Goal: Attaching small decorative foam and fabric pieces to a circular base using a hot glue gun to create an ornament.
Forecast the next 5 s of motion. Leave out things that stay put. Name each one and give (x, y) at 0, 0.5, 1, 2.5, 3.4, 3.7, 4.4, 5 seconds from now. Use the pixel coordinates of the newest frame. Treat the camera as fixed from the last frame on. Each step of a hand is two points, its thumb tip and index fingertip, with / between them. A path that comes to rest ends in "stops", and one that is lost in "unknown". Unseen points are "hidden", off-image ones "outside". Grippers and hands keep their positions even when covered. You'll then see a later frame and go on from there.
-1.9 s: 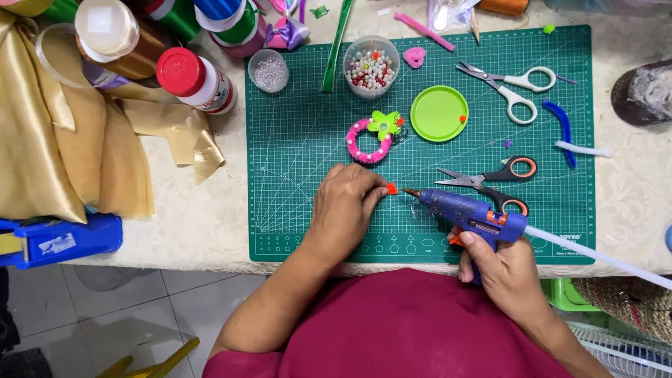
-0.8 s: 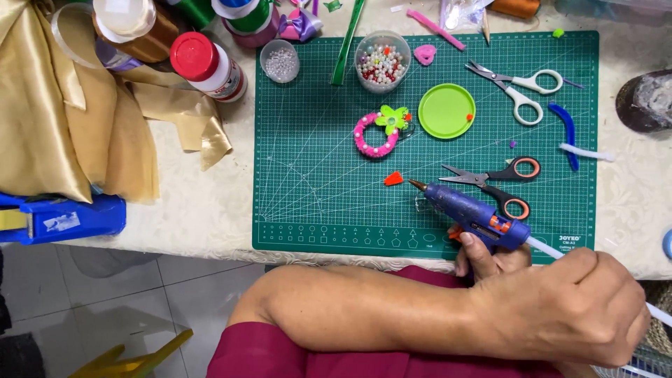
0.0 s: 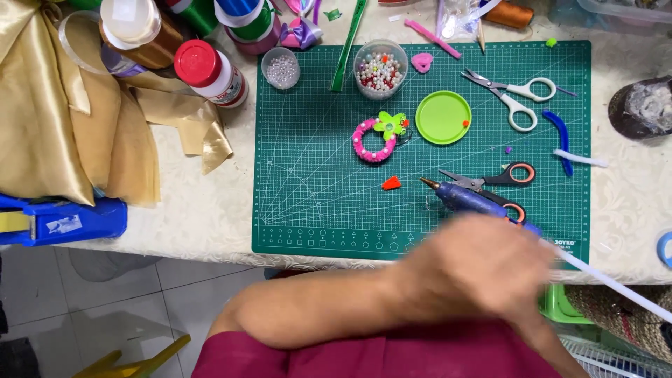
blue hot glue gun: (475, 204) (486, 213) (486, 215) (492, 237) (493, 237) (494, 238) (497, 237) (490, 239)
small orange fabric piece: (392, 184) (392, 184) (395, 183) (406, 192) stops
left hand: (568, 370)/(532, 269) (387, 187)/(385, 174) (391, 184)/(385, 183) (399, 193)/(396, 190) stops
right hand: (476, 232)/(460, 236) (476, 229)/(461, 234) (475, 231)/(465, 231) (478, 250)/(472, 254) (478, 251)/(476, 274) (479, 251)/(476, 275) (482, 250)/(470, 242) (477, 253)/(466, 250)

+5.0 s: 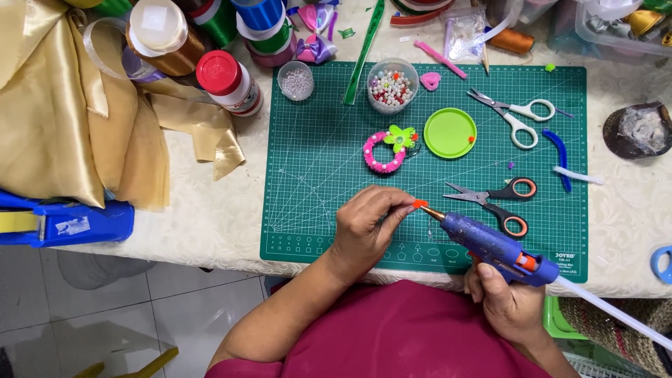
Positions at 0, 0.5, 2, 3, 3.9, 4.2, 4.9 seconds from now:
blue hot glue gun: (497, 249) (499, 248) outside outside stops
small orange fabric piece: (420, 204) (420, 203) (392, 186) (406, 177) (483, 182) (507, 178) (558, 145)
pink ring ornament with green flower: (387, 150) (387, 150) (387, 150) (387, 150) (387, 150) (392, 149) (409, 147)
left hand: (413, 206)/(412, 201) (414, 207)/(411, 202) (391, 191)/(392, 185) (406, 185)/(404, 180) (422, 176)/(414, 173) (377, 141)/(370, 130) (411, 143)/(420, 124)
right hand: (482, 264)/(471, 261) (484, 262)/(472, 262) outside/(654, 186) (601, 227)/(595, 229) (489, 187)/(489, 188) (509, 185)/(508, 184) (565, 153)/(571, 145)

